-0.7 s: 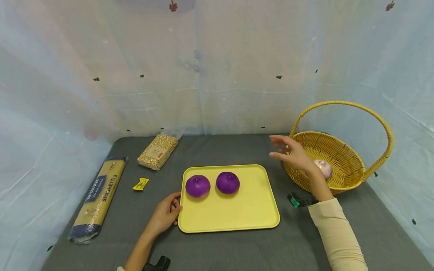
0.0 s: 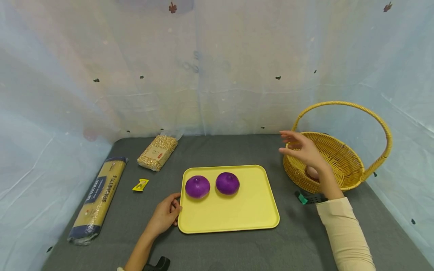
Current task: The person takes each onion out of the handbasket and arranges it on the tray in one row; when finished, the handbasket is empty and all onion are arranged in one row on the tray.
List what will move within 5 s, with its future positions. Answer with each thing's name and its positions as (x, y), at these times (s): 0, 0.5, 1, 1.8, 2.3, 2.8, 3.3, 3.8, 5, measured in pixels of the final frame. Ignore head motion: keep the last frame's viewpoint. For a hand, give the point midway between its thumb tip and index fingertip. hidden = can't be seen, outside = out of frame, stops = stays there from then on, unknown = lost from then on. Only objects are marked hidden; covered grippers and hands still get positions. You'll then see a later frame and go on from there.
right hand: (280, 141) (289, 137) (294, 134) (298, 132) (300, 132) (303, 130) (306, 131) (308, 131) (313, 133)

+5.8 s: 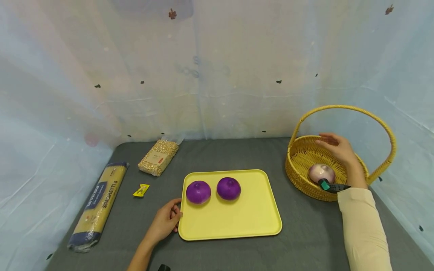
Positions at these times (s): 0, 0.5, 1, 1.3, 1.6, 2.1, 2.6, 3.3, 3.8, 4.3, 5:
pale pink onion: (322, 175) (322, 175) (322, 175) (322, 175) (322, 175) (322, 175) (322, 175) (322, 173) (321, 169) (318, 160) (313, 154)
right hand: (317, 138) (318, 140) (318, 142) (319, 142) (318, 142) (313, 152) (309, 160) (308, 166) (309, 163) (307, 154) (302, 149)

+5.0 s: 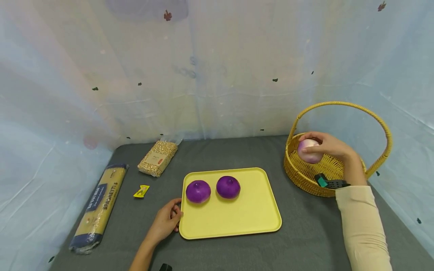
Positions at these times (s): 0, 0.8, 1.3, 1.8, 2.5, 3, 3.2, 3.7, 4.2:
pale pink onion: (310, 151) (297, 148) (291, 149) (285, 152) (278, 156) (272, 160) (270, 162) (266, 165) (262, 171)
right hand: (299, 146) (287, 144) (281, 146) (275, 149) (268, 153) (262, 159) (260, 160) (255, 164) (252, 169)

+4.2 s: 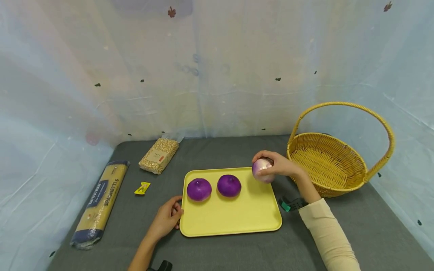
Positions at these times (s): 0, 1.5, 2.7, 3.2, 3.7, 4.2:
pale pink onion: (264, 170) (257, 182) stops
right hand: (254, 169) (246, 181) (245, 180) (246, 179) (247, 177) (249, 173)

